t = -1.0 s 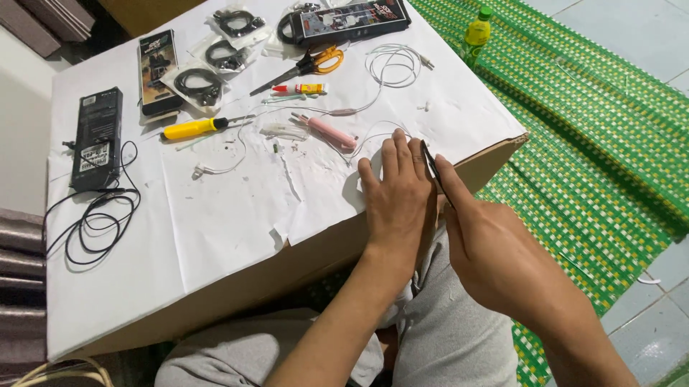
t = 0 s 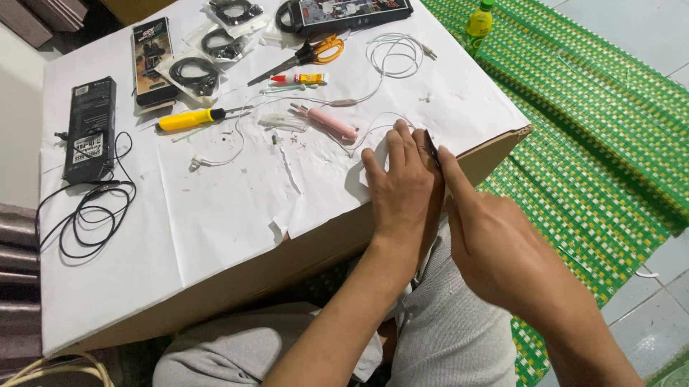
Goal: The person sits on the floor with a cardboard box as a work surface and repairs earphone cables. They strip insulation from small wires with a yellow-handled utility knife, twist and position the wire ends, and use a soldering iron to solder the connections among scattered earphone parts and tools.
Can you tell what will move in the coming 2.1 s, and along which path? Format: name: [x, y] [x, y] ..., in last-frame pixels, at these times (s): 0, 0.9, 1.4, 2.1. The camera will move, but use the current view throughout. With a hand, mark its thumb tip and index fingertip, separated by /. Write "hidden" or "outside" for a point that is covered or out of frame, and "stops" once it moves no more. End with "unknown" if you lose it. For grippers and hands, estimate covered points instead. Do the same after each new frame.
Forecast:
yellow-handled utility knife: [437, 161] [443, 156] [455, 161] [461, 158]
left hand: [412, 157]/[412, 124] [424, 154]/[417, 123] [421, 164]/[414, 121] [428, 172]/[418, 125]
right hand: [450, 205]/[450, 152] [451, 187]/[445, 139] [447, 186]/[438, 123] [463, 178]/[447, 130]

